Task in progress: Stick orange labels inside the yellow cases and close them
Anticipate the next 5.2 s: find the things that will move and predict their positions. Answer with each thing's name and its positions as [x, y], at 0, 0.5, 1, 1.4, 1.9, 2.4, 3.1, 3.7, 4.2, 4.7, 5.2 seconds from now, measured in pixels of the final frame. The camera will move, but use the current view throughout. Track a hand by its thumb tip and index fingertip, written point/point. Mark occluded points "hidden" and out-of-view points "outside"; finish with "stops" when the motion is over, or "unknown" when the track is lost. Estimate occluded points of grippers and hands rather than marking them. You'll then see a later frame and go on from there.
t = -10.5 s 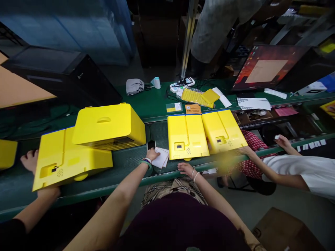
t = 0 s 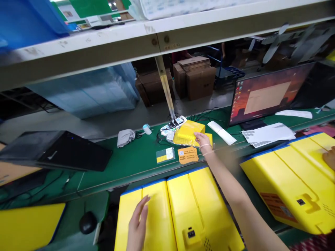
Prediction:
yellow sticker sheet: [189, 132] [171, 209] [152, 242] outside outside outside [87, 248] outside outside outside outside
left hand: [147, 207]/[149, 198] [178, 241]/[180, 240] outside outside outside outside outside outside outside outside outside
right hand: [195, 134]/[195, 136] [184, 237]/[184, 217] outside/[166, 246] outside [187, 248]/[187, 248] [197, 230]/[196, 230] [189, 244]/[194, 229] outside outside outside outside

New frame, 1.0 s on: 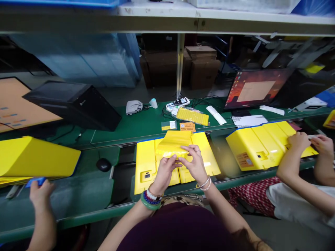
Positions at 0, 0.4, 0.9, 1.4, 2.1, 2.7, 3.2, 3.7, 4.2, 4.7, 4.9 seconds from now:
yellow sticker sheet: [174, 144] [167, 146] [149, 152] [123, 155] [126, 154] [129, 166] [116, 172] [116, 181] [124, 178] [125, 176] [126, 176]
left hand: [178, 155]/[179, 159] [176, 159]/[179, 156] [157, 156]/[159, 157] [134, 162]/[139, 165] [136, 160]/[139, 163] [136, 175]/[141, 174] [130, 180]/[134, 182] [122, 176]/[124, 178] [131, 180]/[129, 179] stops
right hand: [180, 158]/[181, 149] [181, 160]/[181, 158] [189, 159]/[188, 161] [191, 164]/[190, 166] [186, 170]/[189, 164] [139, 176]/[140, 175] [134, 179]/[135, 179] [151, 173]/[152, 176] [150, 175]/[151, 177] stops

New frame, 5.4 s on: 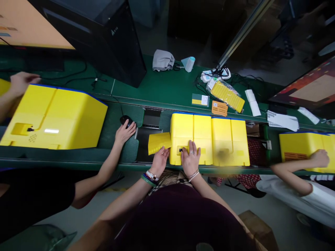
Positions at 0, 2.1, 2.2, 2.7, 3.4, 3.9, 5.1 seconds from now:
yellow sticker sheet: [159, 143] hidden [180, 153] [182, 152] [181, 148] [181, 148] [185, 148]
right hand: [182, 152]/[183, 149] [178, 179]/[177, 174] [196, 172]/[189, 168] [198, 168]/[196, 165] [183, 177]/[184, 179] [207, 160]/[201, 157] [202, 166]/[202, 164]

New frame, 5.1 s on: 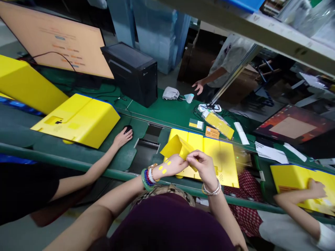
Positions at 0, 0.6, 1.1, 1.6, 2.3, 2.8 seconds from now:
yellow sticker sheet: [177, 147] [178, 146] [175, 145] [174, 146] [192, 161] [183, 150]
left hand: [191, 161]/[189, 165] [189, 160]/[183, 166] [188, 161]/[186, 164] [188, 159]/[187, 163] [191, 174]/[190, 171] [195, 167]/[191, 169]
right hand: [187, 158]/[188, 158] [189, 161]/[188, 156] [179, 162]/[177, 161] [186, 156]/[183, 151] [185, 167]/[186, 168] [192, 159]/[189, 154]

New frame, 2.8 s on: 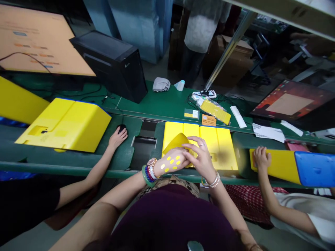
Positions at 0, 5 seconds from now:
left hand: [190, 158]/[188, 160] [165, 145]/[158, 139]
right hand: [185, 152]/[183, 146] [242, 157]/[243, 151]

